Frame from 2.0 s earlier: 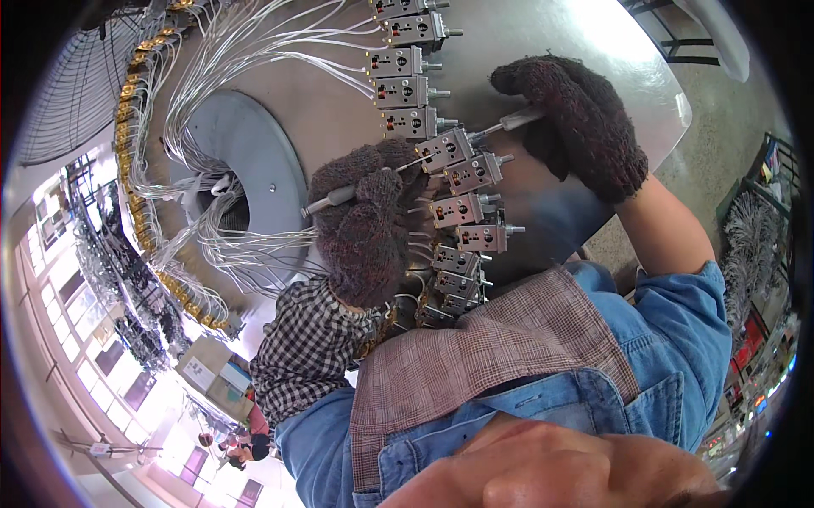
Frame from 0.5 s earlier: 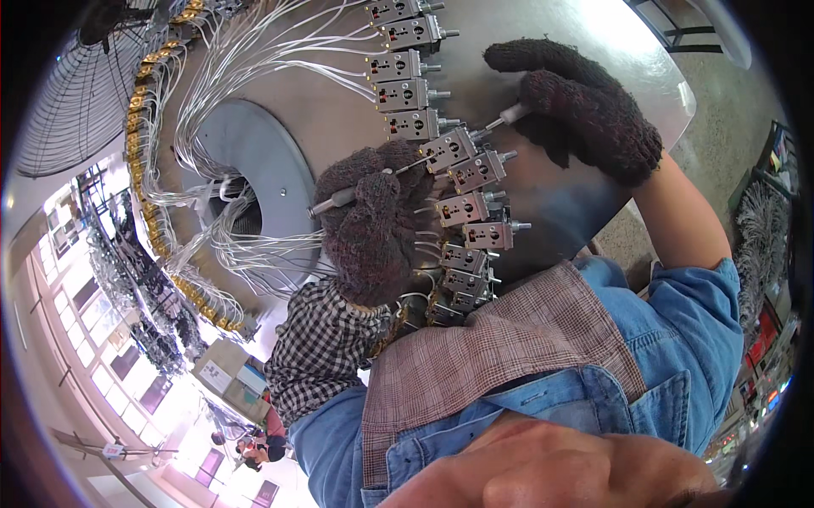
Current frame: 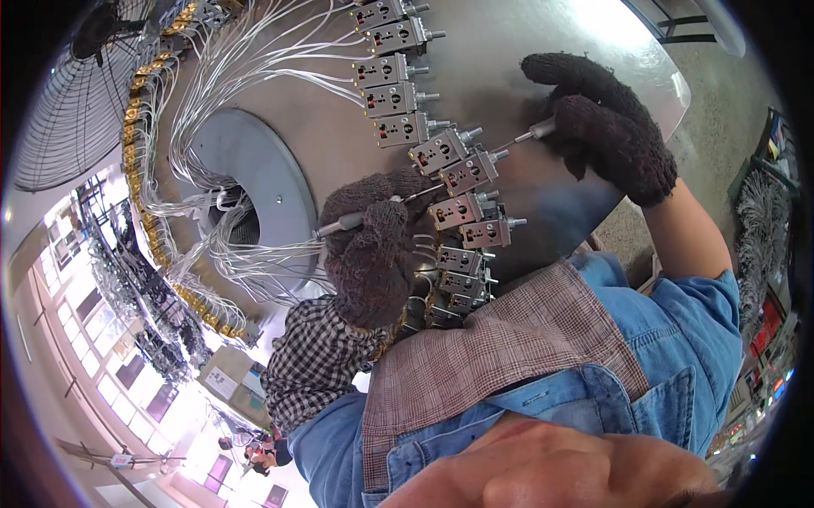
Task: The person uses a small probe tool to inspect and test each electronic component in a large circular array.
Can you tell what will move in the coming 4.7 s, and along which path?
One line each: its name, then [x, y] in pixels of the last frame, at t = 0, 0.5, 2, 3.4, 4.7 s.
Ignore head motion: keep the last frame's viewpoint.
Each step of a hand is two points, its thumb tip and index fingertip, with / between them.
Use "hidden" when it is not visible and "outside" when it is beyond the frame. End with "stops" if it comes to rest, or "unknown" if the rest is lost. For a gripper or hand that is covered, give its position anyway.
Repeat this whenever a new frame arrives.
grey-handled thin screwdriver probe with metal end cap: [366, 215] [376, 211] [393, 214] [399, 215] [402, 213]
left hand: [374, 219]/[381, 184] [386, 220]/[387, 182] [402, 233]/[402, 186] [409, 226]/[411, 187] [417, 221]/[426, 180]
right hand: [565, 101]/[534, 73] [564, 118]/[532, 91] [563, 106]/[529, 100] [570, 114]/[533, 89] [584, 110]/[543, 78]

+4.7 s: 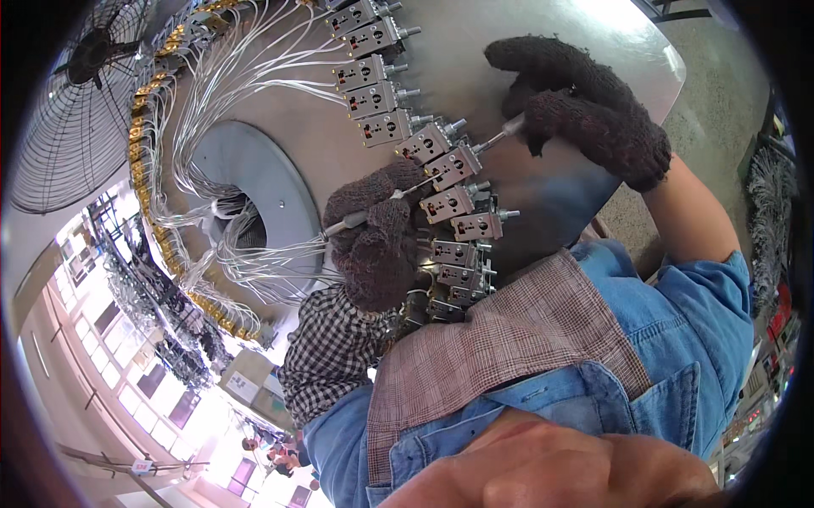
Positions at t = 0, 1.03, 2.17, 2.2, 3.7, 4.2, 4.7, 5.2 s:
grey-handled thin screwdriver probe with metal end cap: [371, 213] [367, 211] [369, 235] [370, 236] [379, 231] stops
grey-handled adjusting screwdriver probe: [511, 127] [510, 128] [524, 176] [524, 177] [532, 168] stops
left hand: [384, 220]/[394, 182] [379, 229]/[375, 183] [396, 232]/[409, 208] [394, 230]/[408, 207] [396, 242]/[397, 192] [386, 245]/[394, 191] [394, 229]/[405, 210] [394, 232]/[398, 206]
right hand: [541, 96]/[500, 70] [536, 93]/[500, 72] [554, 159]/[527, 112] [553, 161]/[526, 113] [557, 151]/[528, 110] [561, 141]/[530, 103] [558, 144]/[525, 103] [556, 128]/[526, 107]

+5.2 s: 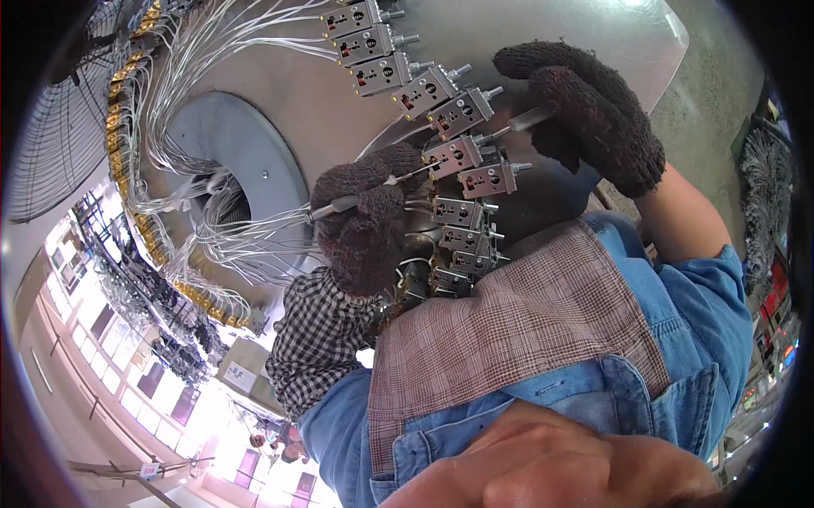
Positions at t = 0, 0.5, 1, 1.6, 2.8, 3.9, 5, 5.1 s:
grey-handled thin screwdriver probe with metal end cap: [362, 197] [368, 204] [382, 211] [394, 211] [416, 218] [410, 210] [407, 214] [404, 214]
grey-handled adjusting screwdriver probe: [523, 122] [547, 125] [576, 161] [576, 168] [580, 178] [585, 177] [589, 185] [588, 185]
left hand: [374, 199]/[377, 171] [383, 209]/[387, 164] [383, 206]/[410, 175] [412, 209]/[422, 175] [448, 208]/[466, 194] [476, 256]/[455, 188] [458, 241]/[435, 178] [455, 229]/[432, 171]
right hand: [545, 84]/[511, 65] [581, 104]/[546, 61] [608, 148]/[586, 93] [608, 168]/[591, 109] [614, 173]/[589, 121] [627, 148]/[590, 122] [622, 172]/[596, 117] [622, 165]/[594, 120]

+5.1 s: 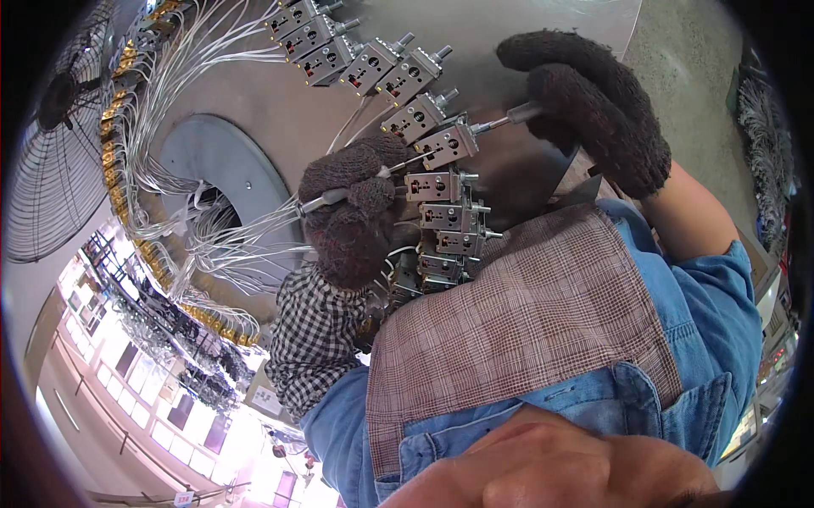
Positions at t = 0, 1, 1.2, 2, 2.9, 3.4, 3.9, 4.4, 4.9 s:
grey-handled thin screwdriver probe with metal end cap: [352, 190] [359, 188] [354, 183] [356, 206] [361, 226] [328, 150] [354, 154] [358, 174] [358, 173]
grey-handled adjusting screwdriver probe: [518, 114] [528, 112] [522, 109] [536, 131] [568, 161] [472, 33] [551, 118] [555, 141] [550, 147]
left hand: [400, 195]/[378, 147] [437, 239]/[397, 155] [405, 195]/[387, 145] [433, 216]/[404, 175] [429, 233]/[406, 200] [336, 136]/[359, 106] [381, 149]/[374, 112] [361, 172]/[362, 132] [369, 170]/[366, 130]
right hand: [543, 79]/[509, 49] [560, 92]/[525, 43] [547, 80]/[512, 41] [567, 87]/[525, 74] [601, 147]/[562, 88] [530, 32]/outside [598, 125]/[574, 67] [590, 143]/[576, 89] [591, 148]/[568, 89]

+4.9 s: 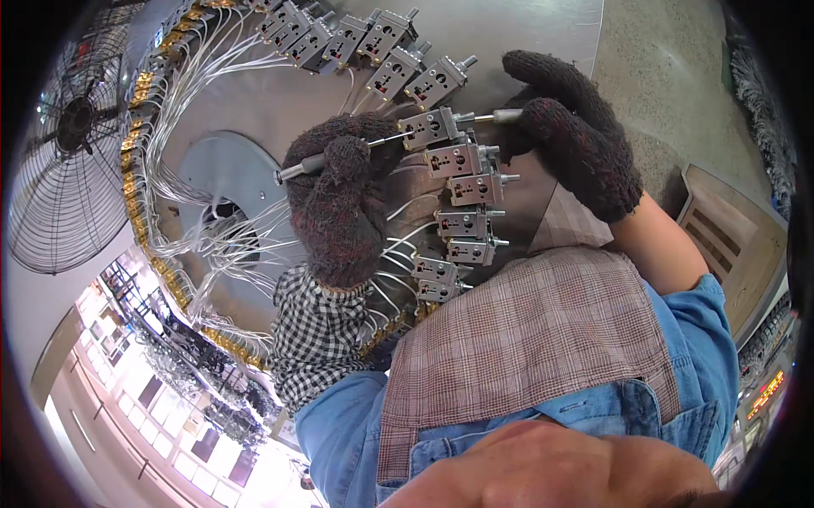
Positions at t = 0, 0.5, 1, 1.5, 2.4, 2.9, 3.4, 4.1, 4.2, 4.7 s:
grey-handled thin screwdriver probe with metal end cap: [336, 156] [340, 158] [344, 160] [334, 156] [336, 159] [337, 158] [341, 160] [334, 157] [337, 159] [359, 194]
grey-handled adjusting screwdriver probe: [504, 116] [506, 115] [515, 117] [509, 110] [514, 113] [513, 111] [512, 113] [511, 114] [514, 115] [541, 152]
right hand: [538, 105]/[511, 64] [538, 96]/[509, 77] [540, 94]/[519, 69] [544, 82]/[507, 71] [556, 78]/[524, 54] [543, 92]/[509, 81] [545, 96]/[509, 80] [550, 92]/[515, 68] [552, 92]/[519, 69] [577, 134]/[550, 96]

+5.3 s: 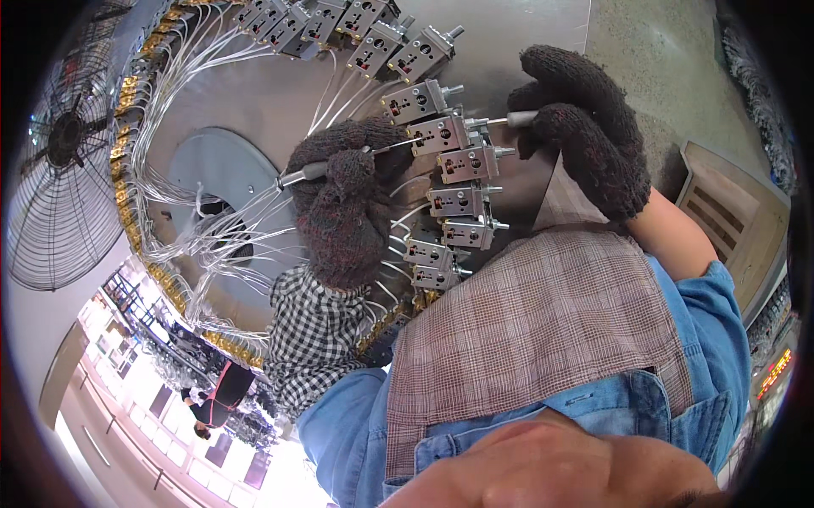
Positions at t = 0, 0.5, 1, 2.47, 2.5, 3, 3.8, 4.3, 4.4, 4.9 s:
grey-handled thin screwdriver probe with metal end cap: [338, 165] [341, 163] [344, 162] [345, 165] [345, 165] [365, 191] [368, 185] stops
grey-handled adjusting screwdriver probe: [518, 119] [517, 117] [515, 114] [519, 115] [520, 115] [562, 145] [542, 153] stops
left hand: [348, 156]/[350, 133] [349, 154]/[352, 134] [360, 152]/[363, 133] [353, 155]/[360, 131] [353, 156]/[359, 132] [374, 191]/[377, 153] [378, 178]/[386, 149] [389, 185]/[398, 153] [389, 185]/[396, 151] [381, 189]/[391, 152]
right hand: [554, 113]/[527, 62] [567, 85]/[531, 61] [547, 103]/[518, 75] [558, 83]/[520, 64] [558, 85]/[522, 61] [594, 132]/[570, 85] [579, 139]/[550, 99] [590, 128]/[560, 94] [580, 128]/[549, 104] [588, 121]/[554, 88]

